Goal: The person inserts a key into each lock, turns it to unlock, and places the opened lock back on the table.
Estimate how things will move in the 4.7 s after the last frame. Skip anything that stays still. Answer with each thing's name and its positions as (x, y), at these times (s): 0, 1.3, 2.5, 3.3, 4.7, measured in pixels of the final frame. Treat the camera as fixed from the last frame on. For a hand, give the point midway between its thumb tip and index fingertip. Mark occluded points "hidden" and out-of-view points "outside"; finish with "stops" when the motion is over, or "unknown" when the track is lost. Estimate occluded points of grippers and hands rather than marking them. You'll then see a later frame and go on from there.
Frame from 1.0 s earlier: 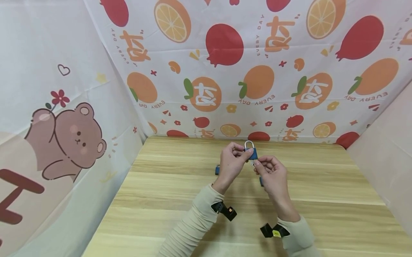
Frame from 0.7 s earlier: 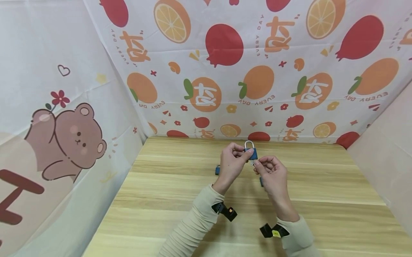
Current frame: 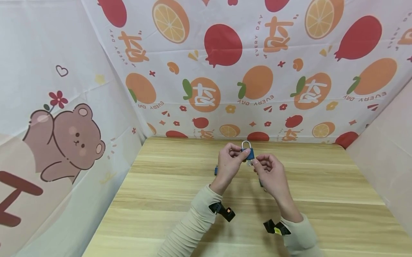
right hand: (244, 160) (238, 169) (237, 169) (237, 171) (243, 158)

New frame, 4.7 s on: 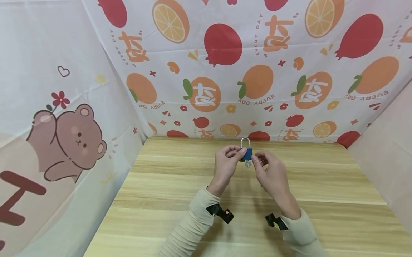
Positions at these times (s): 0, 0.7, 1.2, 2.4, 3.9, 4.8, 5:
blue padlock: (248, 153) (248, 154) (247, 154) (243, 160) (241, 165) stops
small silver key: (248, 163) (248, 164) (248, 164) (248, 171) (245, 175) stops
right hand: (243, 158) (239, 156) (240, 156) (238, 162) (234, 167) stops

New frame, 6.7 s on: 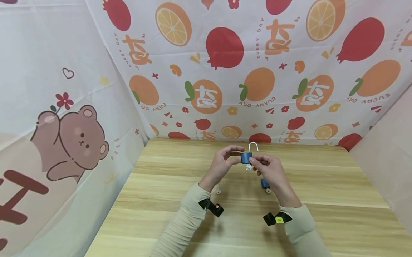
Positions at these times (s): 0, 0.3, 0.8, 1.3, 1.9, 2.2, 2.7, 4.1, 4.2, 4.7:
blue padlock: (247, 158) (246, 158) (245, 161) (245, 166) (243, 172) (243, 175) (243, 177) stops
small silver key: (248, 167) (248, 166) (247, 169) (247, 174) (245, 179) (244, 182) stops
left hand: (233, 154) (231, 159) (234, 163) (233, 168) (231, 174) (231, 177) (232, 179) (231, 180) (231, 179) (229, 174)
right hand: (240, 159) (240, 159) (238, 162) (238, 167) (236, 174) (236, 179) (235, 181) (235, 180) (236, 178) (238, 172)

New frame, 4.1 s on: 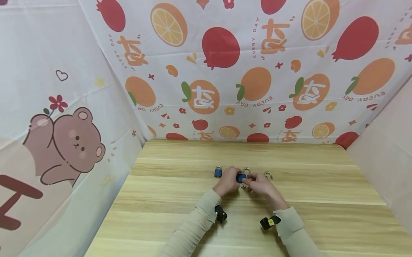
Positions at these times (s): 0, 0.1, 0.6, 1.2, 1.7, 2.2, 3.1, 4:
left hand: (230, 180) (229, 179) (227, 174) (226, 168) (220, 168) (214, 167) (200, 178) (206, 194)
right hand: (234, 180) (234, 178) (236, 172) (235, 167) (234, 168) (235, 169) (234, 172) (240, 172)

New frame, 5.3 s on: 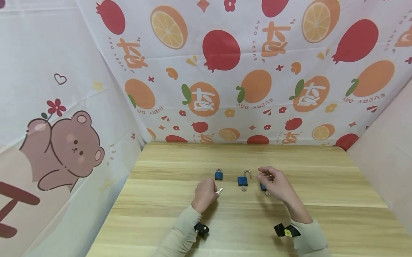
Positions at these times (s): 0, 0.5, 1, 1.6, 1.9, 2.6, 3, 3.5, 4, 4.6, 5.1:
small silver key: (220, 191) (220, 191) (222, 190) (216, 183) (215, 177) (219, 170) (220, 168) (223, 165) (226, 162) (230, 162) (233, 160)
left hand: (206, 195) (205, 195) (208, 195) (205, 185) (205, 180) (207, 174) (209, 172) (212, 168) (215, 166) (219, 166) (222, 164)
right hand: (247, 174) (249, 172) (250, 172) (251, 170) (251, 168) (253, 168) (252, 166) (249, 165) (245, 163) (238, 162) (235, 160)

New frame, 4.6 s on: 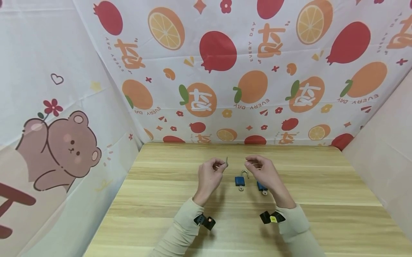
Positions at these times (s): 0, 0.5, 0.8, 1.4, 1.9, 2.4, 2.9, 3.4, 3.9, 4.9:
small silver key: (227, 161) (230, 160) (231, 160) (234, 159) (234, 160) (234, 159) (233, 159) (234, 159) (235, 158) (240, 158)
right hand: (235, 162) (232, 160) (230, 159) (227, 159) (225, 159) (224, 160) (223, 162) (224, 162) (225, 162) (230, 162)

